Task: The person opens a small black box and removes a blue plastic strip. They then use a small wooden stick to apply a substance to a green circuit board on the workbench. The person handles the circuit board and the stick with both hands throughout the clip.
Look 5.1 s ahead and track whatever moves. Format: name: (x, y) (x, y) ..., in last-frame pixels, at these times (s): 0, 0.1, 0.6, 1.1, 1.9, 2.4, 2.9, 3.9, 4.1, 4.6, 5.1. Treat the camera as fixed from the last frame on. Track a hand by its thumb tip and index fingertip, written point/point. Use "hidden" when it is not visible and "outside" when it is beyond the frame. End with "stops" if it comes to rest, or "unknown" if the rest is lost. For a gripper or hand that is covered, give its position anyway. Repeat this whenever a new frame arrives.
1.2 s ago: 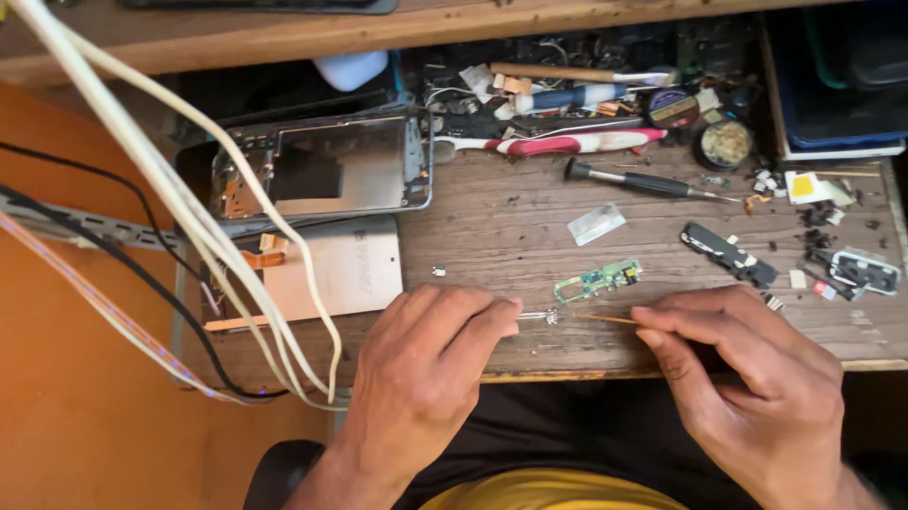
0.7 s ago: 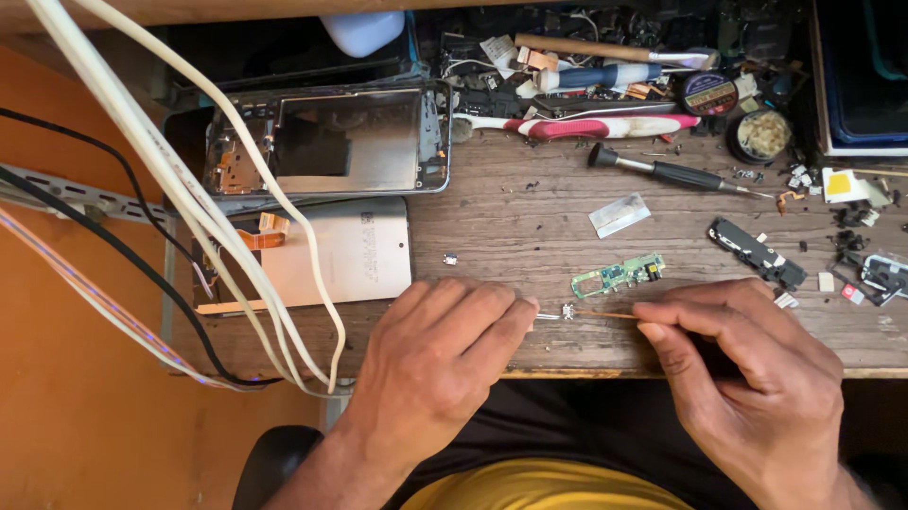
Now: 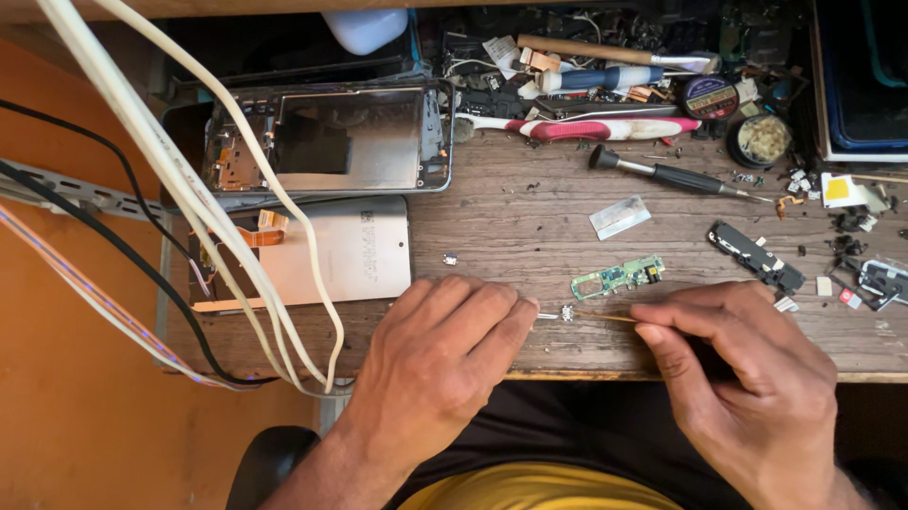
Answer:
thin wooden stick: (611, 317) (610, 319) (612, 322) (610, 319) (611, 316) (657, 295) (651, 298) (766, 274) (849, 169) (802, 143) hidden
metal tweezers: (543, 316) (543, 316) (545, 318) (544, 317) (542, 317) (546, 314) (569, 291) (568, 291) (570, 290) (570, 295) (567, 303)
left hand: (505, 342)/(525, 301) (505, 344)/(525, 302) (504, 348)/(521, 306) (505, 347)/(525, 306) (504, 346)/(523, 305) (506, 341)/(526, 299) (535, 323)/(551, 280) (531, 322)/(547, 282) (528, 328)/(548, 278) (525, 334)/(548, 287) (529, 338)/(543, 294)
right hand: (642, 323)/(650, 302) (642, 326)/(649, 304) (645, 325)/(652, 307) (641, 322)/(651, 305) (644, 320)/(655, 306) (691, 305)/(709, 292) (680, 317)/(697, 300) (785, 288)/(807, 283) (900, 191)/outside (822, 173)/(836, 146) (715, 157)/(675, 145)

